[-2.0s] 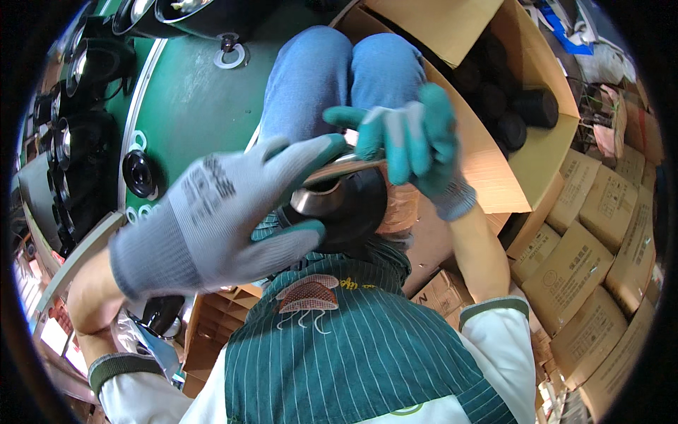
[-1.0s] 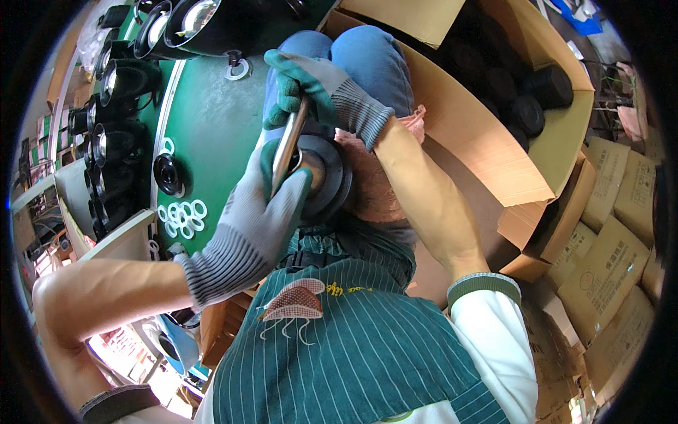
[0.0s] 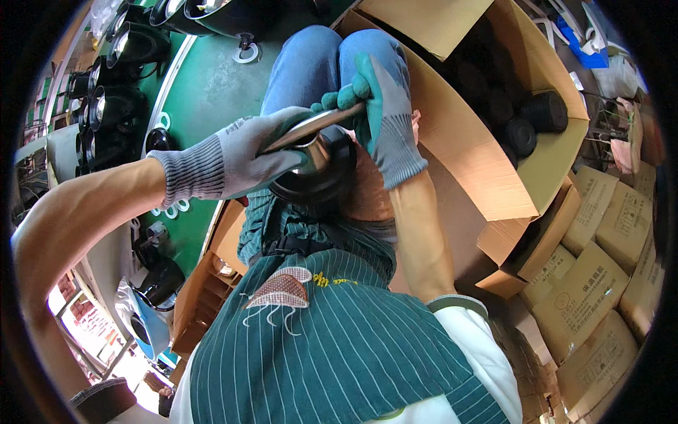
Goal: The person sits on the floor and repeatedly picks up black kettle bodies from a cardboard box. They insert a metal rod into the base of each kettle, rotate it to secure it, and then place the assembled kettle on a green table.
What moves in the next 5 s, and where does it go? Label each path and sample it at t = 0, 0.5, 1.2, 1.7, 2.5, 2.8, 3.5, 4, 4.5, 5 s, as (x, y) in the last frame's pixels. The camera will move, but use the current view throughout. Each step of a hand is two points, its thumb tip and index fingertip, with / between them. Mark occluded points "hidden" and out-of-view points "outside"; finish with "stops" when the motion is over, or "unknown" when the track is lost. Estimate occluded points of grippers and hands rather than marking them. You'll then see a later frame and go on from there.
metal T-handle wrench: (305, 136) (307, 144) (308, 132) (306, 133) (289, 131) (294, 135) (304, 151) (290, 145) (304, 130) (292, 155)
left hand: (299, 168)/(315, 127) (282, 167)/(329, 116) (321, 155)/(346, 117) (397, 88)/(417, 90) (327, 142)/(290, 122) (328, 152)/(286, 111) (290, 179)/(326, 123) (315, 98)/(348, 88) (386, 95)/(414, 98) (321, 136)/(290, 124)
right hand: (369, 67)/(350, 96) (398, 134)/(357, 180) (321, 237)/(354, 215) (208, 237)/(247, 224) (321, 190)/(329, 160) (319, 53)/(312, 65) (330, 176)/(345, 161) (317, 218)/(332, 203) (235, 229)/(262, 214) (308, 207)/(303, 158)

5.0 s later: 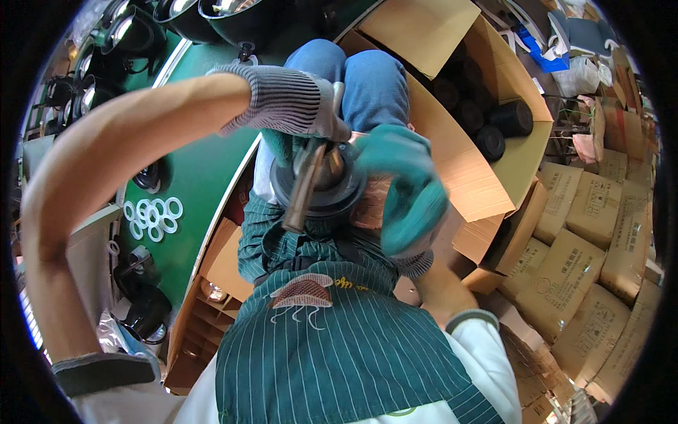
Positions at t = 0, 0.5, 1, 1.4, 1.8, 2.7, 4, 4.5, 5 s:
metal T-handle wrench: (318, 159) (309, 136) (311, 139) (336, 159) (333, 181) (193, 135) (192, 147) stops
black kettle body: (320, 189) (329, 187) (349, 200) (349, 200) (349, 200) (335, 176) (344, 236) (340, 213) (346, 207)
left hand: (353, 141)/(313, 129) (340, 143)/(299, 123) (340, 160)/(301, 112) (341, 200)/(335, 136) (312, 218)/(339, 159) (204, 141)/(183, 130) (328, 223)/(323, 180) (361, 237)/(307, 165) (353, 210)/(322, 165)
right hand: (372, 201)/(360, 158) (374, 199)/(378, 141) (328, 73)/(310, 82) (369, 132)/(380, 99) (389, 159)/(383, 144) (316, 227)/(382, 141) (368, 236)/(378, 190) (353, 184)/(348, 166) (328, 152)/(338, 151)

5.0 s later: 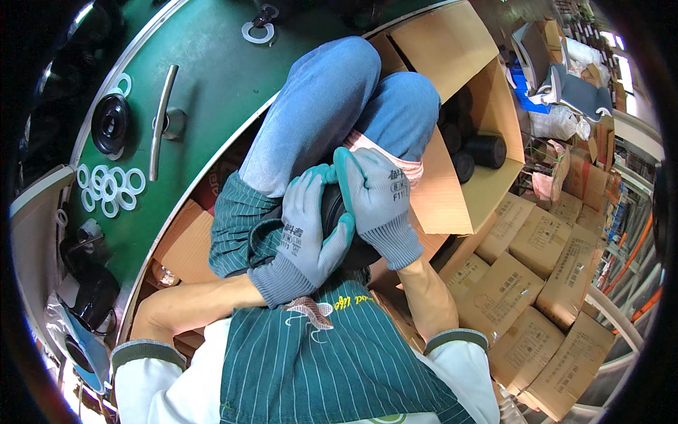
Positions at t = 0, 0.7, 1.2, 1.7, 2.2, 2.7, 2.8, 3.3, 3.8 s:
metal T-handle wrench: (164, 123) (166, 108) (406, 142) (359, 154) (371, 196) (430, 182) (425, 180) (390, 167) (381, 160)
black kettle body: (337, 217) (344, 165) (335, 175) (325, 190) stops
left hand: (349, 224)/(324, 173) (181, 123)/(147, 97) (350, 159)/(375, 90) (313, 187)/(301, 126) (311, 218)/(350, 161) (412, 136)/(423, 116) (422, 64)/(425, 88) (335, 196)/(347, 135) (343, 189)/(332, 141)
right hand: (337, 163)/(343, 161) (413, 145)/(381, 121) (447, 153)/(407, 104) (343, 101)/(360, 66) (389, 187)/(377, 171) (436, 239)/(404, 219) (422, 238)/(404, 223) (392, 117)/(385, 86) (395, 105)/(372, 90)

